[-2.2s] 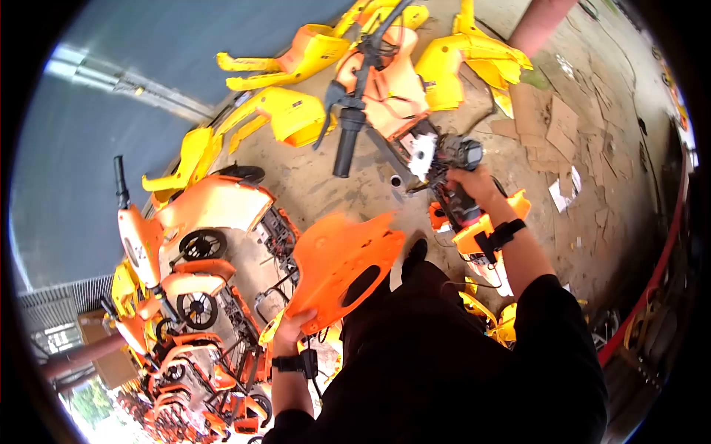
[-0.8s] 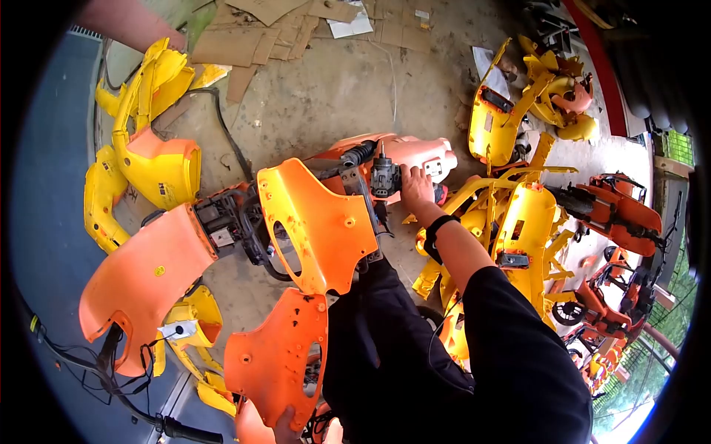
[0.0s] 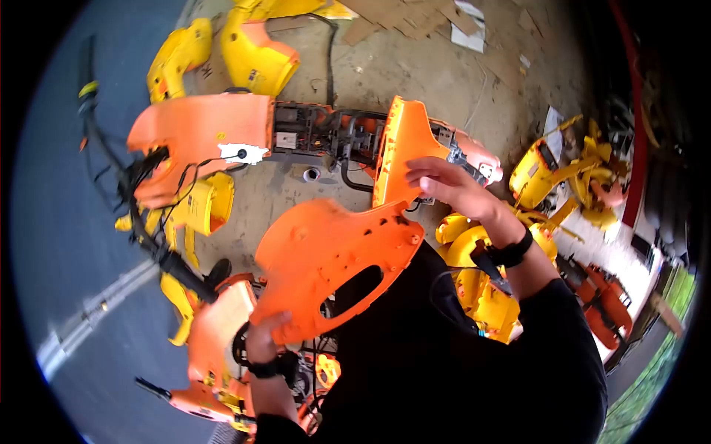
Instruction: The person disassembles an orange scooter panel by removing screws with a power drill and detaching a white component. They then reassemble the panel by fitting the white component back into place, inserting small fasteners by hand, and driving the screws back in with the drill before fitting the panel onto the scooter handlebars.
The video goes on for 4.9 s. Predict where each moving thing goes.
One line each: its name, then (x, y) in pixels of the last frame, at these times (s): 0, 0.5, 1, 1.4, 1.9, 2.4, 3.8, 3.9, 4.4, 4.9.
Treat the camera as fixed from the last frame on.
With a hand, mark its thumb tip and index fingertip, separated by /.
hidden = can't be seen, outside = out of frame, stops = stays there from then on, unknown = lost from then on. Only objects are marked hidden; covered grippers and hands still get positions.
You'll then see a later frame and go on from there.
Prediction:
orange plastic panel with oval opening: (331, 261) (300, 314) (332, 286) (314, 169) (360, 120) (352, 211) (267, 217) (267, 215) (275, 218) (275, 218)
left hand: (286, 316)/(286, 287) (200, 307)/(231, 287) (284, 294)/(310, 290) (294, 277)/(314, 263) (302, 207)/(322, 200) (300, 322)/(304, 287) (274, 233)/(277, 233) (272, 231)/(276, 230) (286, 240)/(287, 239) (291, 271)/(297, 267)
right hand: (423, 181)/(409, 168) (334, 297)/(332, 284) (377, 301)/(359, 280) (392, 337)/(378, 285) (410, 437)/(419, 390) (403, 239)/(383, 227) (352, 254)/(362, 247) (352, 248)/(361, 240) (349, 254)/(357, 250) (406, 219)/(412, 221)

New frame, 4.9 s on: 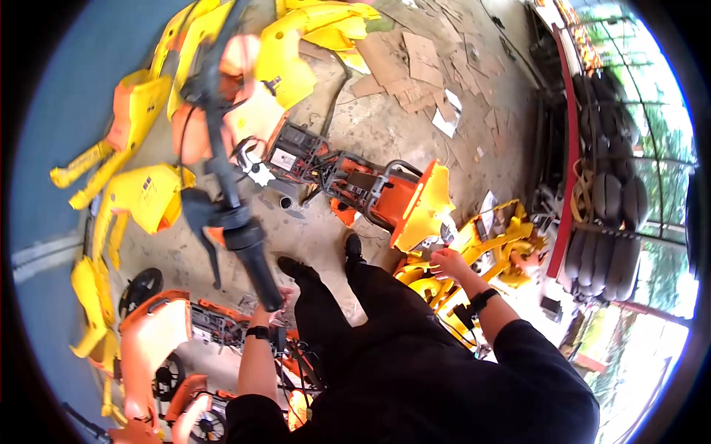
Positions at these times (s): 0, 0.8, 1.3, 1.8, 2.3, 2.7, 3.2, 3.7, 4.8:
orange and yellow handlebar cover panel: (425, 208) (422, 187) (416, 181) (378, 189) (408, 174) (405, 176) (381, 160) (370, 171) (414, 191)
white display module with black screen and cable: (257, 169) (257, 169) (257, 169) (257, 169) (257, 169) (315, 158) (408, 188) (413, 183) (438, 212)
left hand: (283, 296)/(290, 293) (393, 231)/(387, 235) (377, 220)/(369, 230) (355, 231)/(347, 234) (268, 178)/(251, 184) (312, 164)/(312, 169) (398, 190)/(392, 193) (424, 189)/(413, 186) (429, 180)/(440, 194)
right hand: (431, 253)/(430, 257) (452, 231)/(450, 231) (475, 204)/(467, 198) (398, 199)/(394, 207) (429, 182)/(426, 187) (431, 178)/(428, 182) (427, 176)/(413, 176) (420, 189)/(404, 179) (452, 178)/(409, 172)

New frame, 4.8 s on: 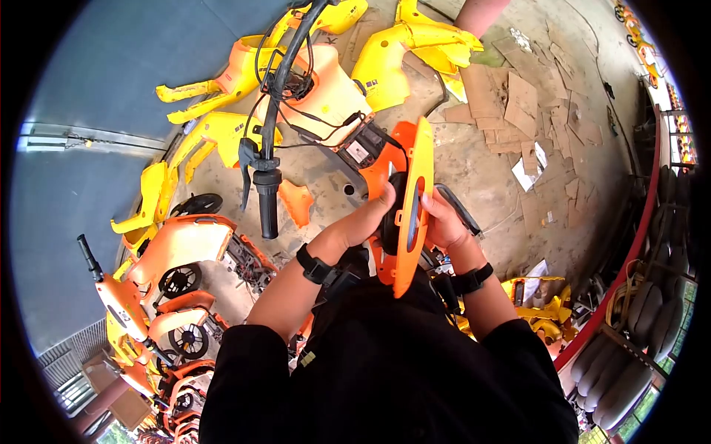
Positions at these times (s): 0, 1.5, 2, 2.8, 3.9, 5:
orange and yellow handlebar cover panel: (407, 200) (405, 198) (407, 198) (383, 191) (383, 200) (341, 188)
white display module with black screen and cable: (398, 214) (406, 210) (414, 209) (402, 214) (379, 235) (340, 216)
left hand: (389, 182)/(418, 206) (376, 188)/(401, 200) (388, 204)/(407, 198) (396, 226)/(393, 218) (375, 201)/(384, 189) (332, 209)/(344, 206)
right hand: (427, 194)/(403, 181) (425, 189)/(417, 163) (425, 194)/(414, 163) (402, 215)/(412, 194) (393, 220)/(384, 221) (396, 232)/(393, 239)

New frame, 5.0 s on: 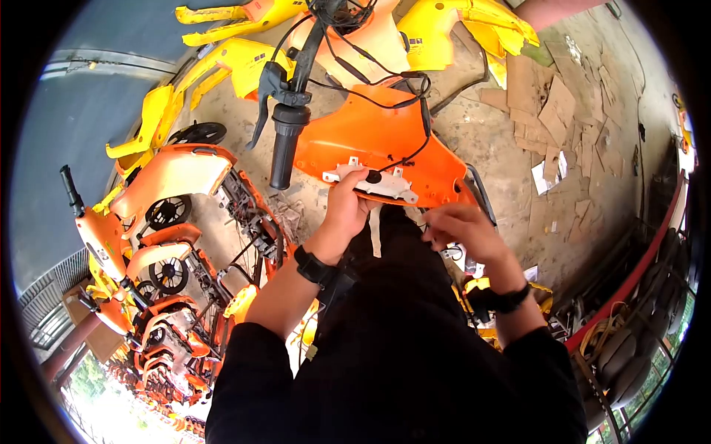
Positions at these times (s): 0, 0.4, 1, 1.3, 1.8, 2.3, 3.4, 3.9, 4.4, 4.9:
orange and yellow handlebar cover panel: (378, 147) (375, 150) (376, 151) (375, 147) (368, 147) (371, 145) (386, 158) (344, 209) (389, 177) (388, 159)
gray cordless power drill: hidden hidden hidden hidden hidden hidden (476, 258) (475, 243) (541, 309) (459, 261)
white display module with black screen and cable: (373, 181) (381, 190) (380, 188) (382, 187) (380, 188) (380, 188) (369, 175) (332, 219) (378, 209) (379, 197)
left hand: (362, 168)/(375, 168) (372, 176)/(382, 174) (372, 174)/(383, 169) (374, 173)/(383, 170) (373, 173)/(383, 172) (373, 173)/(384, 172) (362, 164)/(372, 162) (327, 203)/(338, 199) (369, 198)/(381, 197) (377, 187)/(384, 181)
right hand: (434, 216)/(425, 220) (419, 187)/(420, 178) (419, 181)/(419, 171) (412, 185)/(412, 177) (406, 182)/(408, 180) (406, 181)/(413, 177) (460, 288)/(473, 285) (472, 251)/(482, 245) (521, 308)/(526, 303) (441, 282)/(452, 256)

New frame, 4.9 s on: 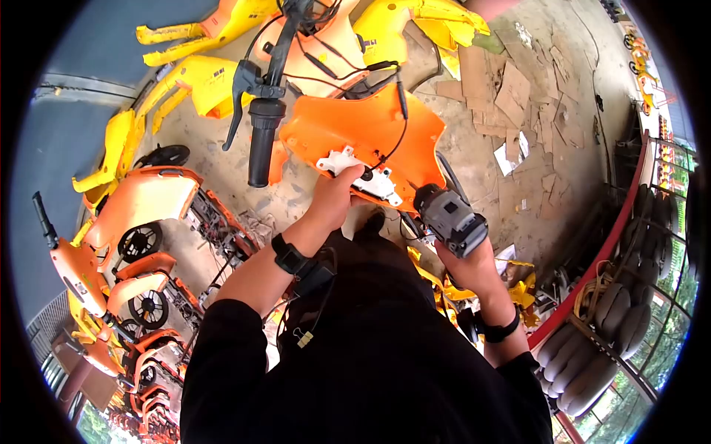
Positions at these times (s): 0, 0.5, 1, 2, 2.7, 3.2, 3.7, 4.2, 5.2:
orange and yellow handlebar cover panel: (367, 139) (360, 141) (358, 138) (360, 136) (374, 142) (366, 139) (397, 141) (388, 146) (376, 145)
gray cordless power drill: (451, 220) (408, 210) (407, 205) (399, 197) (411, 214) (501, 251) (475, 267) (468, 246) (457, 236)
white display module with black screen and cable: (362, 175) (356, 173) (356, 172) (357, 167) (363, 176) (359, 165) (380, 165) (377, 169) (371, 166)
left hand: (359, 165)/(365, 160) (356, 169)/(362, 162) (359, 166)/(365, 159) (357, 162)/(362, 156) (360, 166)/(362, 156) (353, 155)/(362, 153) (373, 151)/(384, 152) (370, 155)/(378, 152) (365, 158)/(370, 156)
right hand: (436, 247)/(442, 220) (406, 237)/(413, 220) (407, 233)/(415, 215) (410, 228)/(419, 208) (436, 239)/(432, 202) (479, 269)/(486, 254) (461, 282)/(469, 275) (454, 266)/(465, 257) (458, 237)/(474, 231)

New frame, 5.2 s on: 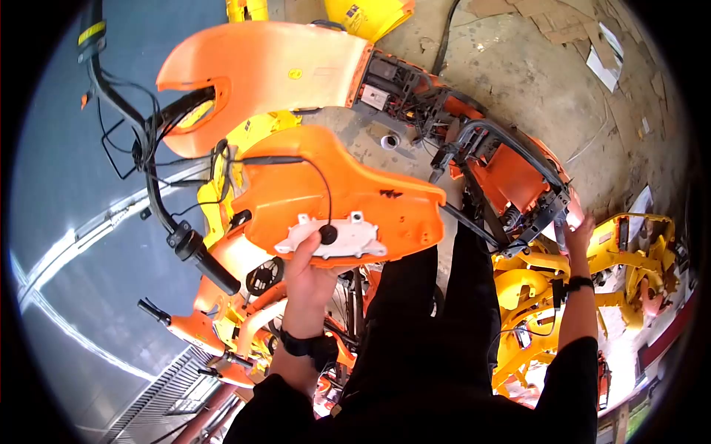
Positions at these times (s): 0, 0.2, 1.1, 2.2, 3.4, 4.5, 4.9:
orange and yellow handlebar cover panel: (331, 200) (327, 196) (305, 201) (310, 202) (317, 198) (334, 188) (362, 188)
white display module with black screen and cable: (331, 236) (331, 236) (317, 237) (324, 239) (329, 235) (334, 224) (358, 222)
left hand: (310, 235)/(331, 218) (312, 235)/(331, 218) (304, 232)/(318, 219) (312, 235)/(324, 221) (317, 231)/(330, 215) (309, 220)/(326, 209) (332, 219)/(347, 206)
right hand: (568, 219)/(588, 205) (579, 209)/(581, 193) (361, 259)/(359, 253) (377, 257)/(377, 251) (383, 252)/(388, 246) (552, 255)/(578, 238) (561, 218)/(569, 207)

